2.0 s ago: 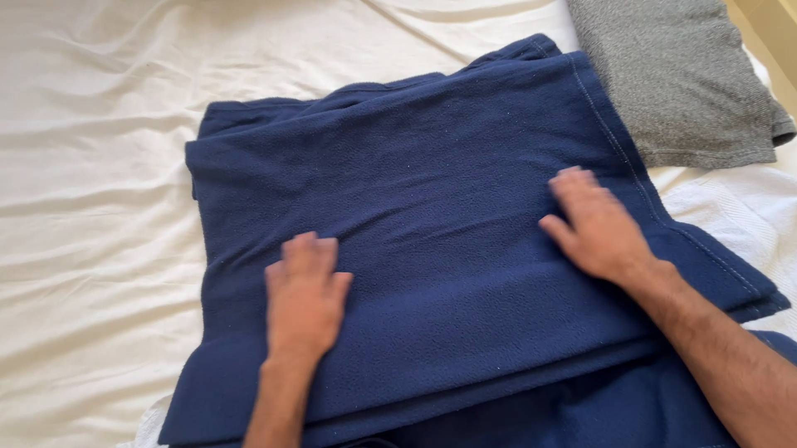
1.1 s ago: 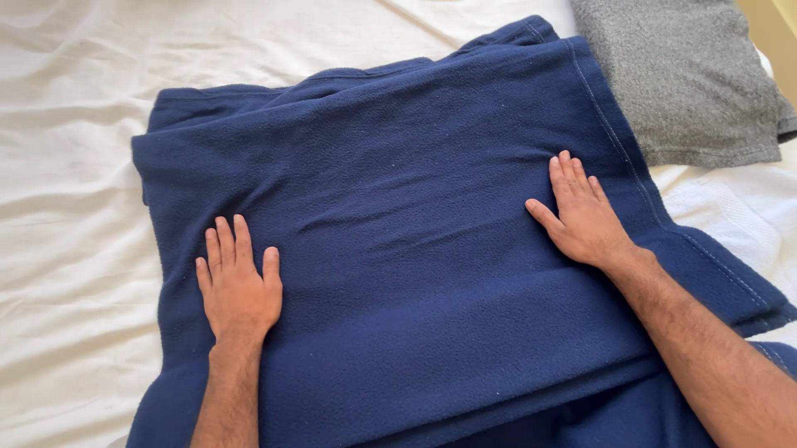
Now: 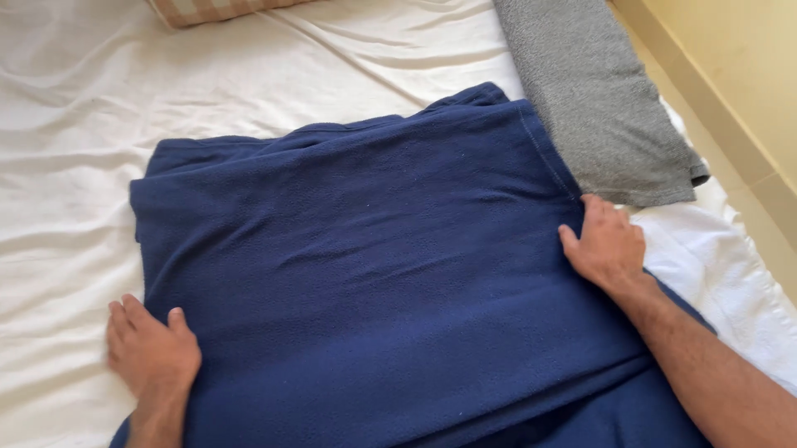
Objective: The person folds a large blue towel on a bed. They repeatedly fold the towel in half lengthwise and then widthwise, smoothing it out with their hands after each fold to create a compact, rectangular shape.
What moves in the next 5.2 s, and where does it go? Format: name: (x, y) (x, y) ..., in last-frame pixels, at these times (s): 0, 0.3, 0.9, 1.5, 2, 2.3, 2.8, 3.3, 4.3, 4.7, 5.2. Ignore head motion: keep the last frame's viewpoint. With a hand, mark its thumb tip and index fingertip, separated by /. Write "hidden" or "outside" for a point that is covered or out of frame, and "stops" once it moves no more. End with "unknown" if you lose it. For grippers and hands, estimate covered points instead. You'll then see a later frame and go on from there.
navy blue towel: (386, 286) (377, 282) (412, 312) (416, 388) (419, 370) (419, 319) (430, 360) stops
left hand: (180, 309)/(122, 297) (153, 301)/(121, 303) (94, 345)/(112, 358) (102, 426)/outside outside outside/(135, 423) (300, 428)/(255, 368) (193, 407)/(134, 399) (327, 411)/(298, 360) (271, 393)/(221, 366) (212, 389)/(161, 385)
right hand: (559, 228)/(590, 194) (553, 213)/(587, 195) (629, 211)/(634, 211) (646, 264)/(647, 282) (689, 278)/(690, 278) (685, 292)/(707, 283) (412, 361)/(407, 312) (430, 369)/(439, 314) (334, 397)/(340, 330) (340, 419)/(349, 352) (359, 405)/(377, 340)

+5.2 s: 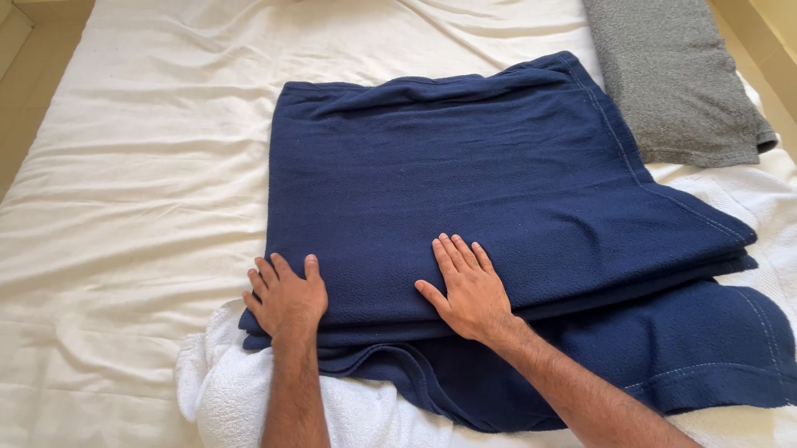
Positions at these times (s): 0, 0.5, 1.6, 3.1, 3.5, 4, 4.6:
left hand: (310, 261)/(273, 257) (325, 261)/(282, 247) (312, 235)/(279, 225) (323, 259)/(291, 248) (421, 284)/(404, 243) (370, 269)/(342, 253) (365, 270)/(336, 254)
right hand: (421, 284)/(439, 242) (448, 263)/(479, 230) (403, 240)/(423, 210) (461, 285)/(489, 242) (478, 272)/(493, 231) (539, 256)/(560, 222) (627, 225)/(626, 208)

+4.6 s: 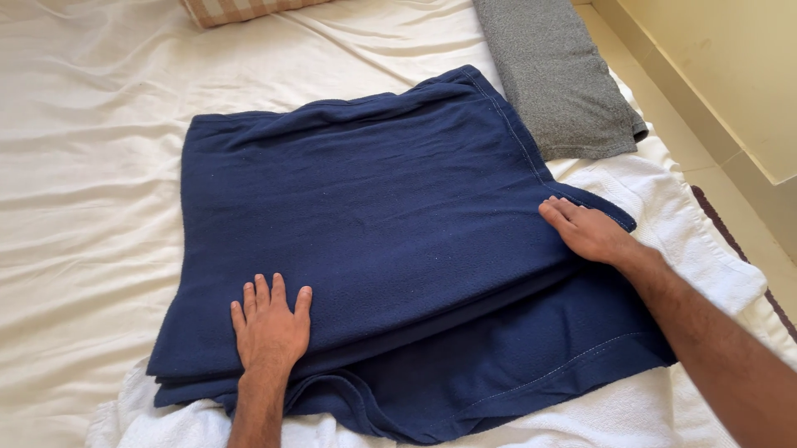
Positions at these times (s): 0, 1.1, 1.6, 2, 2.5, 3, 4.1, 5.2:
left hand: (305, 292)/(274, 278) (366, 254)/(357, 232) (282, 264)/(249, 245) (250, 276)/(212, 265) (246, 269)/(191, 260) (379, 202)/(363, 167) (305, 204)/(274, 185) (236, 217)/(198, 203)
right hand: (546, 219)/(545, 204) (461, 234)/(449, 213) (493, 210)/(502, 186) (529, 201)/(557, 180) (541, 195)/(557, 163) (402, 207)/(402, 164) (451, 176)/(466, 145) (489, 163)/(517, 137)

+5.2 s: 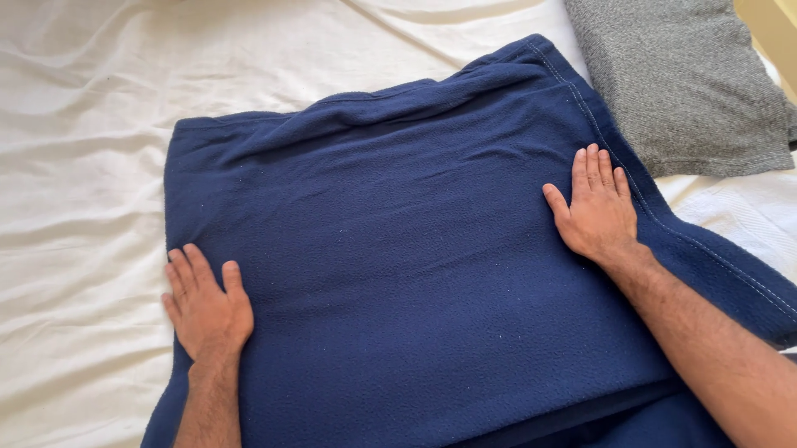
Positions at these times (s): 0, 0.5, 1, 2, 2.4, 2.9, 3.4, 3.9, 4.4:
navy blue towel: (430, 255) (430, 255) (416, 246) (453, 342) (465, 369) (465, 390) stops
left hand: (232, 264)/(187, 247) (217, 277)/(161, 257) (172, 247)/(172, 262) (142, 394)/(132, 388) (152, 391)/(149, 398) (123, 426)/outside (271, 422)/(225, 373) (291, 429)/(227, 377) (237, 376)/(203, 345)
right hand: (549, 186)/(587, 149) (607, 165)/(642, 127) (590, 142)/(630, 139) (689, 243)/(681, 249) (686, 244)/(691, 237) (748, 256)/(733, 255) (645, 297)/(659, 249) (632, 299)/(682, 248) (699, 256)/(723, 222)

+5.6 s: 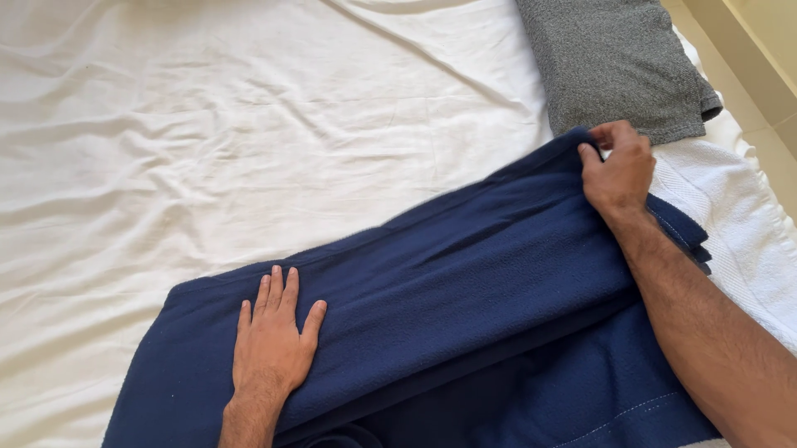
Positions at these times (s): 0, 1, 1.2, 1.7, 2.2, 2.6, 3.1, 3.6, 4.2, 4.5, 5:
navy blue towel: (430, 317) (443, 381) (443, 381) (443, 381) (443, 381) (443, 381) (443, 381) (443, 381) (443, 381) (450, 354) (440, 347)
left hand: (322, 305)/(291, 272) (230, 326)/(197, 309) (213, 328)/(170, 317) (305, 348)/(269, 317) (234, 344)/(185, 337) (388, 369)/(366, 316) (371, 368)/(330, 305) (243, 348)/(197, 340) (328, 292)/(314, 286) (315, 296)/(307, 293) (324, 285)/(280, 259)
right hand: (582, 145)/(599, 135) (603, 223)/(615, 196) (600, 232)/(611, 199) (556, 273)/(559, 230) (581, 250)/(598, 213) (516, 326)/(499, 274) (536, 298)/(531, 258) (567, 272)/(583, 237) (437, 292)/(424, 259) (418, 265)/(419, 252) (418, 269)/(419, 232)

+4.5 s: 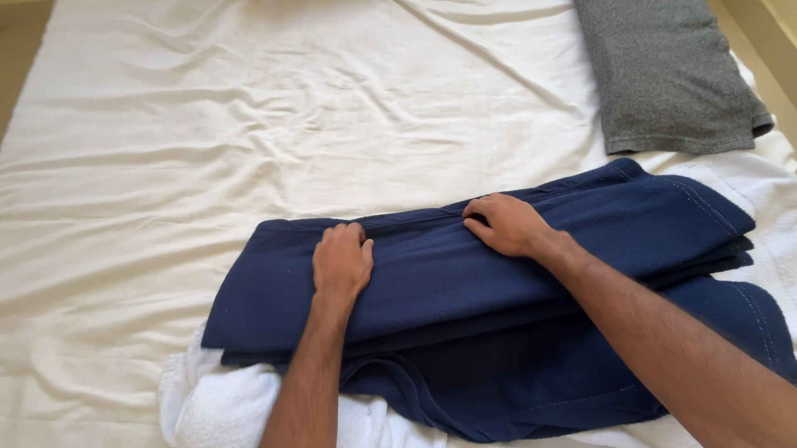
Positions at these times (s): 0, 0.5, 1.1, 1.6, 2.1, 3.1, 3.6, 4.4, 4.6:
left hand: (371, 244)/(363, 242) (377, 238)/(341, 213) (376, 238)/(343, 211) (314, 240)/(279, 220) (287, 251)/(253, 236) (310, 278)/(273, 264) (349, 271)/(313, 246) (334, 274)/(305, 259) (313, 268)/(283, 259)
right hand: (466, 226)/(466, 218) (465, 232)/(467, 202) (466, 230)/(487, 191) (525, 202)/(571, 173) (606, 189)/(629, 174) (623, 227)/(643, 194) (614, 234)/(634, 201) (597, 249)/(626, 213) (603, 247)/(638, 208)

